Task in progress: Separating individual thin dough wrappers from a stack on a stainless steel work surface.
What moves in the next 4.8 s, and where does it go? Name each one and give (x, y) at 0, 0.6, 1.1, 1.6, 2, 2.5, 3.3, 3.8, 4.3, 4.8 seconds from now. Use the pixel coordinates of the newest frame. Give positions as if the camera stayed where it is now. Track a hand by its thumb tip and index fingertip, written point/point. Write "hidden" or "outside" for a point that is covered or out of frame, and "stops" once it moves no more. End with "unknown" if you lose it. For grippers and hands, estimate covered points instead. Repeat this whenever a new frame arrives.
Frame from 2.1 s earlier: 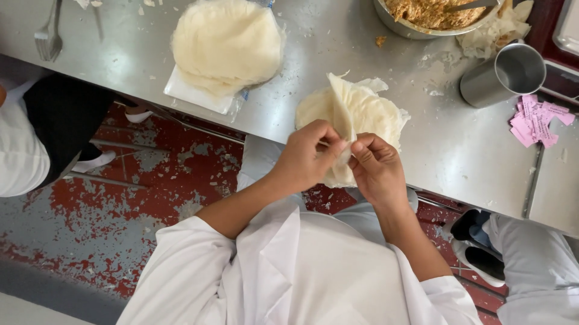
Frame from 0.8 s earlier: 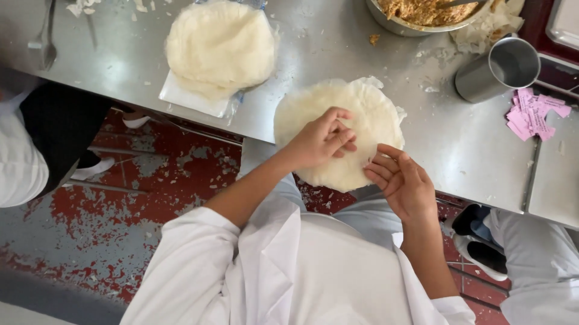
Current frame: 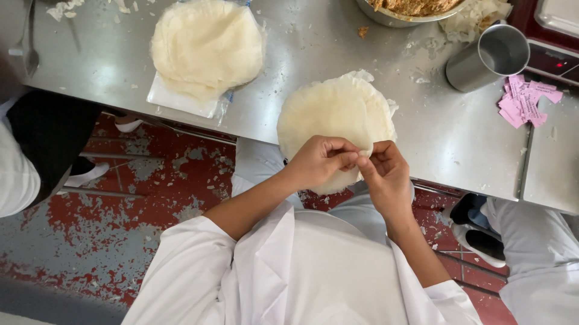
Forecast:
thin round dough wrapper: (326, 125) (332, 147) (346, 166) (307, 141) (326, 84) (201, 47) (207, 46) stops
thin round dough wrapper: hidden hidden hidden (428, 156) (346, 148) (343, 131) (338, 122) (335, 131) (350, 112) (321, 127)
thin round dough wrapper: hidden hidden hidden hidden hidden hidden hidden hidden (456, 154) (408, 117)
left hand: (354, 155)/(357, 157) (334, 131)/(333, 127) (344, 137)/(341, 145) (306, 113)/(315, 122) (303, 65)/(308, 68) (233, 70)/(225, 49) (373, 168)/(364, 151) (348, 156)/(346, 152) (308, 101)/(300, 103) (302, 115)/(292, 83)
right hand: (362, 155)/(363, 153) (377, 164)/(382, 166) (390, 145)/(381, 161) (431, 151)/(430, 135) (399, 153)/(386, 134) (385, 161)/(388, 165) (383, 157)/(375, 165) (387, 154)/(379, 157) (516, 170)/(517, 186) (442, 161)/(448, 134)

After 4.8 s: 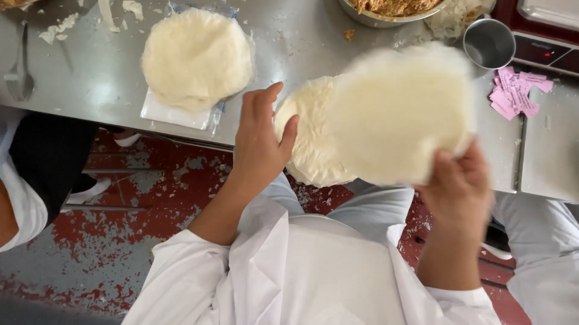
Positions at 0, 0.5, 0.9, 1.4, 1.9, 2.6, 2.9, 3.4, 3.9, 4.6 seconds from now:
thin round dough wrapper: (401, 116) (330, 122) (337, 127) (346, 142) (336, 149) (337, 85) outside (197, 57) stops
thin round dough wrapper: hidden hidden hidden hidden hidden (58, 142) (18, 147) (298, 113) (320, 120) (332, 137)
left hand: (295, 120)/(283, 89) (365, 168)/(362, 150) (351, 141)/(350, 149) (336, 148)/(333, 145) (337, 141)/(349, 131) outside/(30, 117) outside/(12, 132) (310, 124)/(313, 91) (348, 146)/(340, 136) (341, 139)/(338, 140)
right hand: (438, 157)/(443, 130) (376, 161)/(373, 159) (378, 159)/(374, 161) (389, 151)/(387, 160) (357, 157)/(366, 154) (353, 48)/(349, 52) (233, 44)/(230, 46) (367, 122)/(344, 118) (362, 143)/(352, 136) (367, 147)/(371, 151)

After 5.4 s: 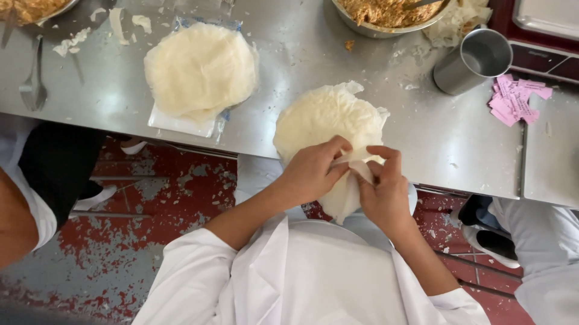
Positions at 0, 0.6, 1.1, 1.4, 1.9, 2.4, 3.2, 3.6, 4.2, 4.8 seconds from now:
thin round dough wrapper: (337, 167) (271, 127) (304, 125) (199, 64) (195, 69) stops
thin round dough wrapper: hidden (435, 166) (334, 152) (327, 134) (315, 138) (316, 147) (334, 155) (333, 128) hidden hidden
thin round dough wrapper: hidden hidden hidden hidden (314, 134) (314, 143) (322, 147) (236, 129) (334, 133) (331, 129)
left hand: (345, 167)/(344, 148) (250, 97)/(244, 119) (301, 102)/(306, 108) (166, 57)/(133, 36) (320, 157)/(314, 143) (314, 151)/(314, 157) (300, 156)/(298, 138) (177, 76)/(189, 97) (336, 145)/(337, 141) (358, 157)/(351, 149)
right hand: (361, 170)/(374, 158) (475, 145)/(474, 150) (351, 151)/(336, 132) (290, 171)/(304, 160) (322, 168)/(329, 159) (334, 161)/(329, 164) (364, 150)/(360, 140) (370, 129)/(376, 145) (376, 161)/(370, 164) (360, 160)/(359, 161)

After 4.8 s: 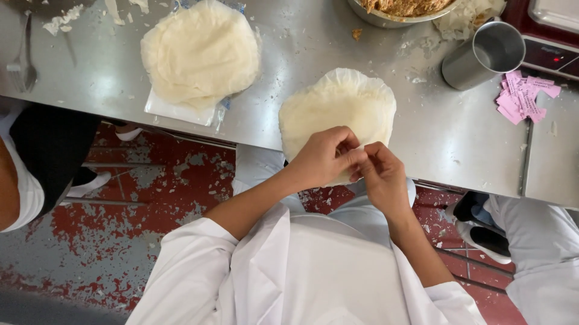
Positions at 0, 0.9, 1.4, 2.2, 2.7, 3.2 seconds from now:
thin round dough wrapper: (335, 122) (335, 150) (346, 164) (340, 134) (206, 54) (202, 54)
left hand: (362, 152)/(354, 143) (331, 138)/(337, 137) (341, 137)/(337, 144) (327, 103)/(331, 102) (183, 60)/(153, 36) (368, 163)/(365, 158)
right hand: (363, 154)/(362, 156) (371, 164)/(379, 163) (383, 149)/(377, 164) (387, 146)/(371, 127) (381, 161)/(382, 167) (403, 164)/(397, 167)

